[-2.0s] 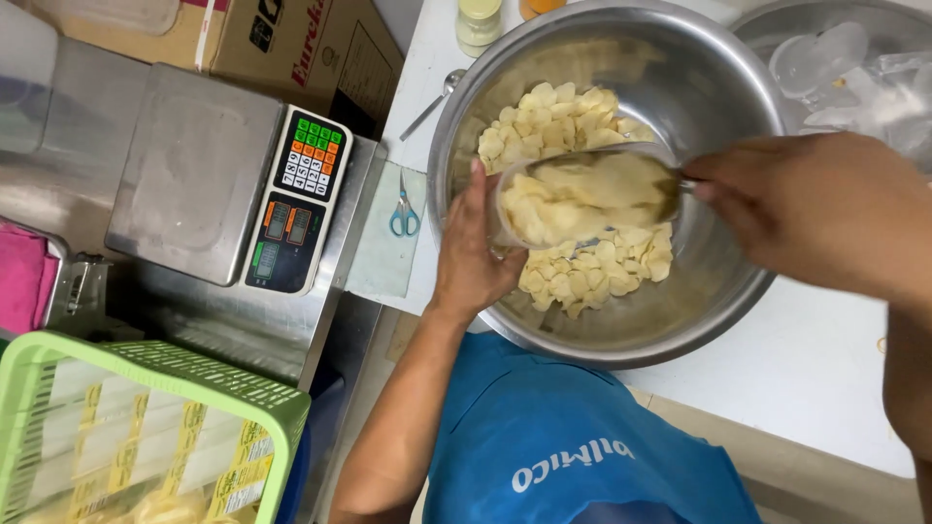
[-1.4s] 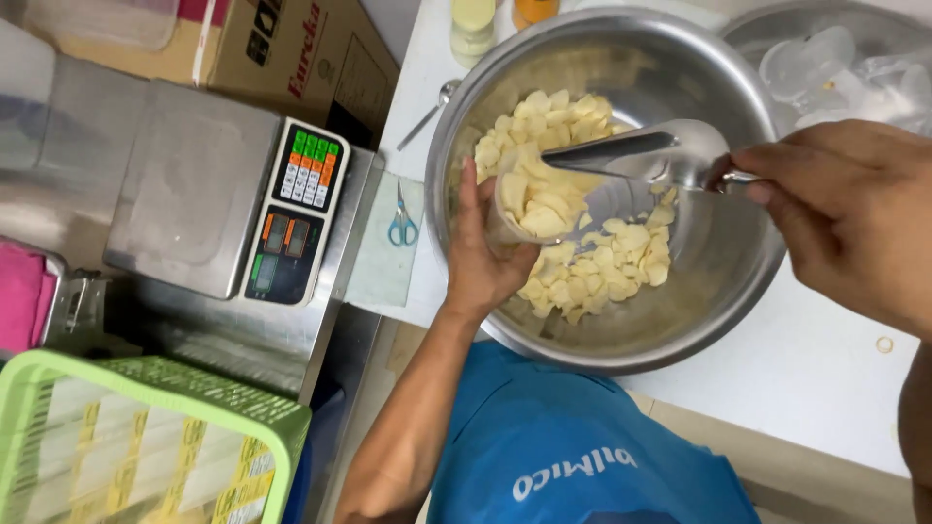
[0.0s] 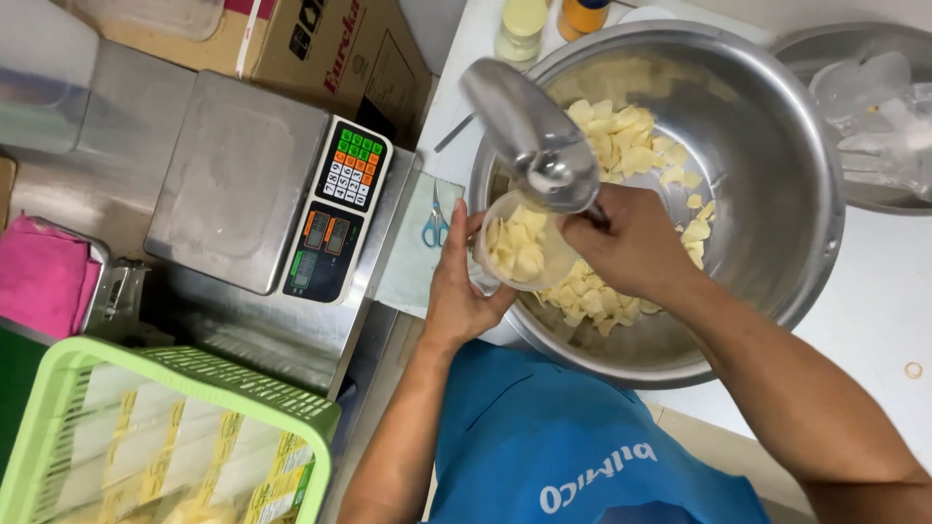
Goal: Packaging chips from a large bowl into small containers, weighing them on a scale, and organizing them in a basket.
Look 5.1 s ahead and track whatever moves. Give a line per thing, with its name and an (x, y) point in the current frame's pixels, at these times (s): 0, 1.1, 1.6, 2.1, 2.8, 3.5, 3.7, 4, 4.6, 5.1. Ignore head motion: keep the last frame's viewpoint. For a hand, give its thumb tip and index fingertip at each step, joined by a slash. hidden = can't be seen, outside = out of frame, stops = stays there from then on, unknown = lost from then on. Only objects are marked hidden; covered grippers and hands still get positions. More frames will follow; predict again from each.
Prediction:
metal scoop: (536, 138) (602, 89) (557, 111) (562, 107) (794, 131) (797, 218) (796, 218) (797, 229) (803, 127) (759, 131)
clear plastic funnel cup: (527, 242) (561, 211) (538, 221) (538, 217) (685, 215) (725, 236) (728, 235) (731, 237) (667, 228) (635, 235)
clear chip pouch with yellow-green label: (492, 262) (496, 232) (487, 237) (488, 238) (425, 184) (182, 155) (180, 155) (178, 154) (385, 133) (497, 128)
left hand: (522, 278)/(457, 202) (510, 263)/(463, 183) (509, 267)/(467, 176) (508, 268)/(453, 189) (455, 221)/(373, 161) (244, 176)/(123, 169) (234, 183)/(98, 174) (223, 188)/(80, 178) (392, 173)/(404, 123) (522, 158)/(555, 137)
right hand: (570, 222)/(581, 240) (611, 192)/(613, 221) (584, 203)/(596, 230) (586, 199)/(598, 223) (739, 209)/(744, 219) (765, 248)/(776, 270) (766, 246)/(779, 260) (768, 251)/(782, 264) (722, 226)/(729, 240) (686, 222)/(684, 241)

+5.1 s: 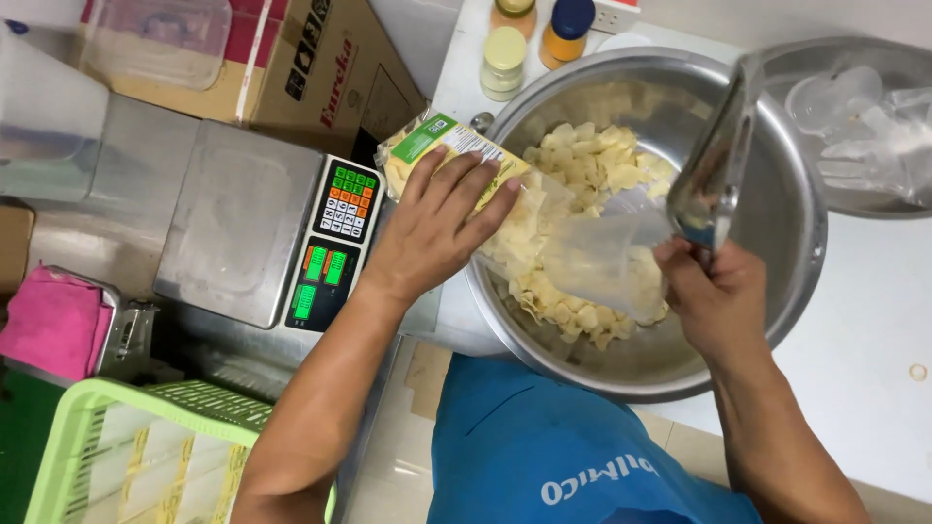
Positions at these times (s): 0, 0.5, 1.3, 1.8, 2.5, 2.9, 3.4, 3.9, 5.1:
metal scoop: (718, 160) (680, 165) (688, 170) (726, 203) (733, 216) (736, 223) (724, 228) hidden (511, 301)
clear plastic funnel cup: (612, 262) (586, 265) (610, 260) (650, 273) (658, 275) (662, 276) (664, 283) (611, 261) (495, 337)
clear chip pouch with yellow-green label: (466, 178) (469, 174) (439, 171) (211, 200) (178, 214) (178, 214) (172, 283) outside outside
left hand: (491, 203)/(520, 182) (489, 202)/(521, 178) (444, 189)/(478, 165) (254, 211)/(135, 204) (228, 242)/(93, 250) (229, 236)/(89, 241) (209, 291)/(127, 289) outside outside
right hand: (659, 247)/(657, 266) (643, 245)/(647, 267) (660, 249)/(674, 274) (692, 266)/(701, 294) (699, 268)/(705, 291) (703, 271)/(707, 283) (703, 276)/(710, 291) (641, 249)/(656, 257) (518, 325)/(531, 333)

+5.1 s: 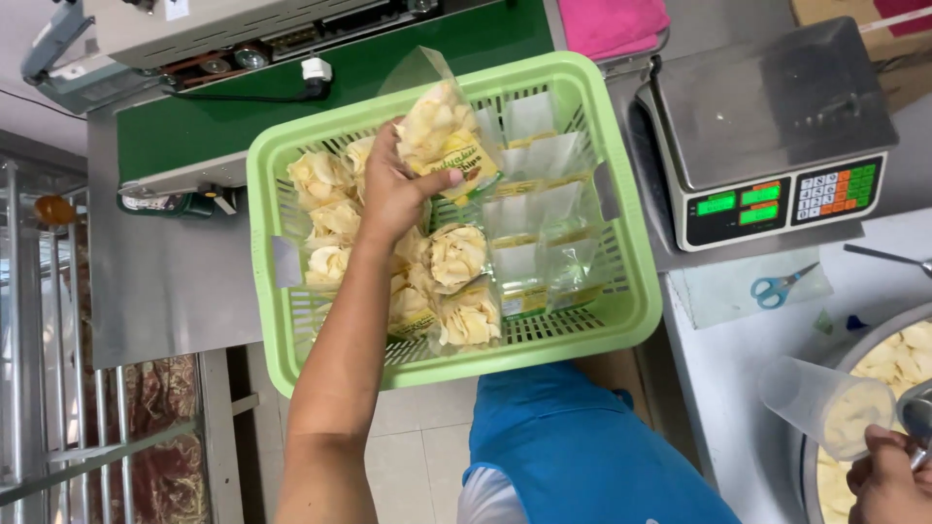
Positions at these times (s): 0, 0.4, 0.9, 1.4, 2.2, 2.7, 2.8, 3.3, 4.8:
metal scoop: (917, 412) (895, 393) (897, 387) outside outside outside outside outside (826, 410)
clear plastic funnel cup: (830, 406) (809, 393) (811, 389) (866, 426) outside outside outside outside outside
clear chip pouch with yellow-green label: (444, 134) (439, 185) (449, 199) (449, 199) hidden hidden hidden hidden hidden
clear chip pouch with yellow-green label: hidden (427, 136) (425, 145) (426, 45) outside outside outside outside (931, 395)
left hand: (462, 174)/(422, 127) (430, 223)/(420, 171) (418, 150)/(413, 130) (409, 31)/(399, 45) outside outside outside outside outside
right hand: (880, 428)/(889, 447) (857, 414)/(864, 427) (860, 409)/(866, 421) (919, 460)/(906, 474) outside outside outside outside (868, 428)/(851, 426)

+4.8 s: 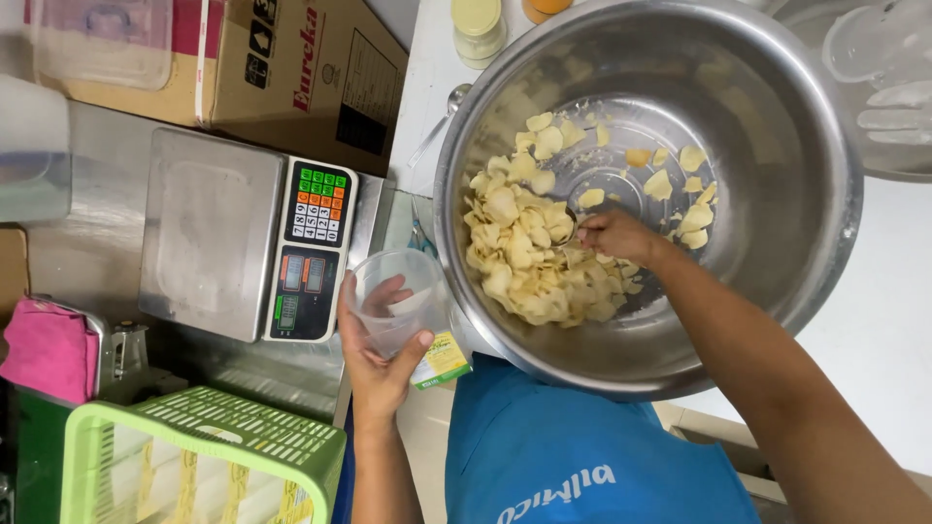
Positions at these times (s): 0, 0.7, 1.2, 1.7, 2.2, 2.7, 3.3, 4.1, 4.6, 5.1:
metal scoop: (550, 250) (578, 264) (634, 183) (570, 296) (599, 289) (585, 273) (638, 221) (543, 296) (654, 242) (555, 258)
clear plastic funnel cup: (399, 298) (520, 282) (457, 285) (452, 283) (463, 282) (533, 287) (458, 308) (445, 294) (493, 283) (495, 273)
clear chip pouch with yellow-green label: (435, 354) (493, 314) (444, 328) (440, 324) (447, 324) (506, 317) (445, 347) (437, 330) (472, 316) (472, 302)
left hand: (434, 334)/(346, 272) (521, 319)/(475, 246) (485, 324)/(390, 264) (483, 315)/(385, 259) (483, 318)/(392, 254) (535, 322)/(481, 253) (490, 331)/(380, 295) (472, 317)/(368, 278) (507, 317)/(424, 263) (515, 306)/(421, 252)
right hand: (576, 233)/(576, 235) (653, 262)/(642, 266) (701, 209)/(699, 200) (610, 305)/(604, 298) (656, 293)/(640, 289) (697, 290)/(662, 274) (679, 251)/(678, 238) (572, 309)/(571, 321) (742, 268)/(715, 266) (674, 307)/(639, 270)

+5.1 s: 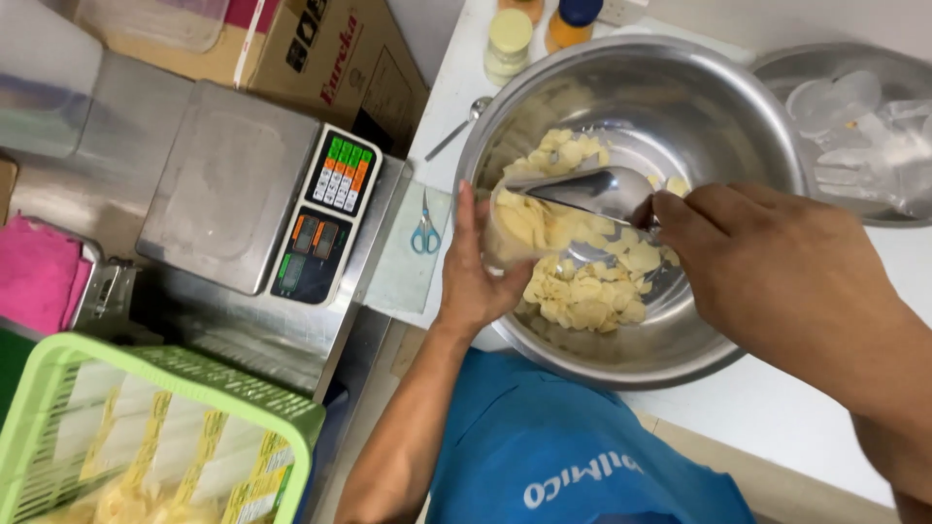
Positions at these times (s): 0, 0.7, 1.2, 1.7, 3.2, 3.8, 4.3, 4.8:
metal scoop: (590, 194) (601, 148) (522, 137) (513, 134) (545, 298) (669, 230) (644, 132) (490, 150)
clear plastic funnel cup: (524, 221) (555, 247) (500, 246) (505, 239) (468, 243) (524, 245) (534, 239) (518, 255)
clear chip pouch with yellow-green label: (499, 247) (518, 268) (461, 275) (471, 258) (448, 276) (477, 262) stops
left hand: (535, 260)/(464, 190) (548, 284)/(488, 195) (490, 293)/(416, 227) (492, 280)/(435, 221) (485, 282)/(436, 232) (497, 284)/(458, 223) (512, 285)/(464, 220) (508, 289)/(468, 221)
right hand: (692, 236)/(664, 203) (622, 232)/(621, 224) (538, 232)/(553, 249) (549, 224)/(562, 243) (570, 315)/(574, 328) (753, 239)/(730, 235) (721, 169)/(719, 143) (529, 223)/(550, 233)

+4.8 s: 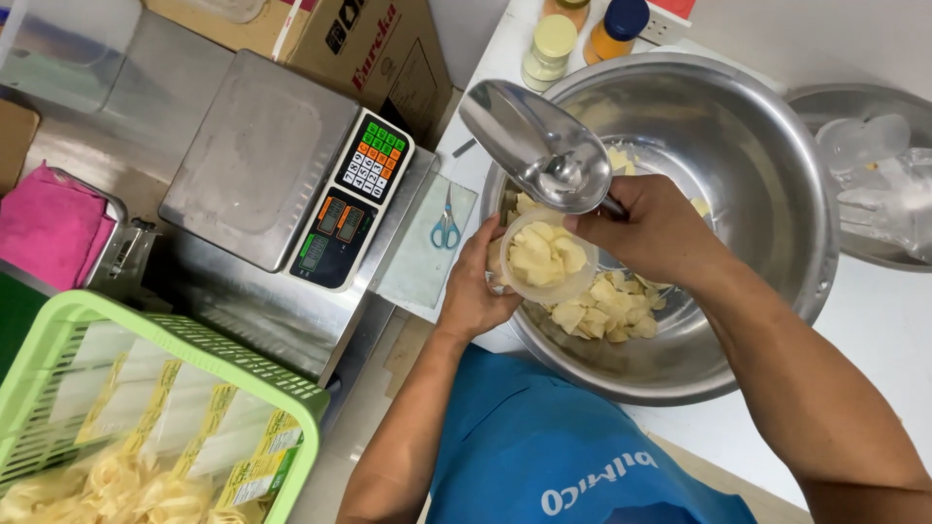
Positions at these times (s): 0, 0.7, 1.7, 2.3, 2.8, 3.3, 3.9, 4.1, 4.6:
metal scoop: (539, 148) (700, 106) (591, 166) (790, 252) (767, 250) stops
clear plastic funnel cup: (548, 256) (600, 216) hidden (701, 265) (694, 260) stops
clear chip pouch with yellow-green label: (505, 263) (494, 252) (586, 252) (211, 122) (208, 138) (218, 135) (234, 124) (208, 111) (217, 130)
left hand: (528, 291)/(497, 218) (505, 282)/(456, 216) (600, 296)/(542, 191) (270, 144)/(189, 120) (256, 161)/(143, 138) (259, 152)/(165, 129) (274, 163)/(174, 95) (276, 135)/(146, 89) (270, 154)/(160, 123)
right hand: (569, 225)/(588, 237) (662, 197)/(675, 236) (583, 253)/(599, 247) (742, 276)/(748, 296) (732, 271)/(738, 288) (727, 268)/(733, 284) stops

